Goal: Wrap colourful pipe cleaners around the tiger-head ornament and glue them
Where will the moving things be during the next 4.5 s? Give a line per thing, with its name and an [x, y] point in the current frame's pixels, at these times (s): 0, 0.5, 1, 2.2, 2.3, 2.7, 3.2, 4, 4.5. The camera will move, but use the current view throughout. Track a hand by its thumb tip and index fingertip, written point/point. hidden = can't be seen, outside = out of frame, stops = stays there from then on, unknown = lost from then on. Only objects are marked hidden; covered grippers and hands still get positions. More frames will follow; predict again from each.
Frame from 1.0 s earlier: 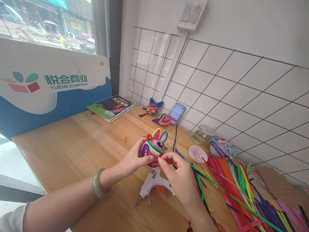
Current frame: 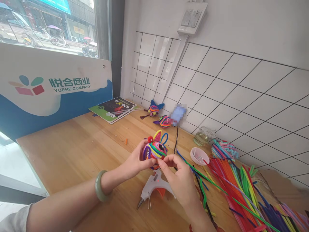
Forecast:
colourful tiger-head ornament: [155, 150] [155, 150] [152, 148] [148, 145] [149, 145] [148, 147] stops
red-handled scissors: hidden hidden [188, 184] [200, 175] [195, 173] [167, 159] [165, 160] stops
left hand: [159, 160]/[156, 144] [159, 158]/[155, 145] [157, 154]/[151, 141] [153, 148]/[147, 137] [154, 149]/[148, 138] [153, 151]/[149, 139] [154, 155]/[151, 141] stops
right hand: [160, 160]/[162, 166] [160, 159]/[162, 166] [186, 155]/[182, 155] [194, 177]/[192, 166] [186, 174]/[182, 160] [170, 165]/[165, 154] [169, 164]/[163, 153] [167, 164]/[161, 155] [165, 164]/[159, 155]

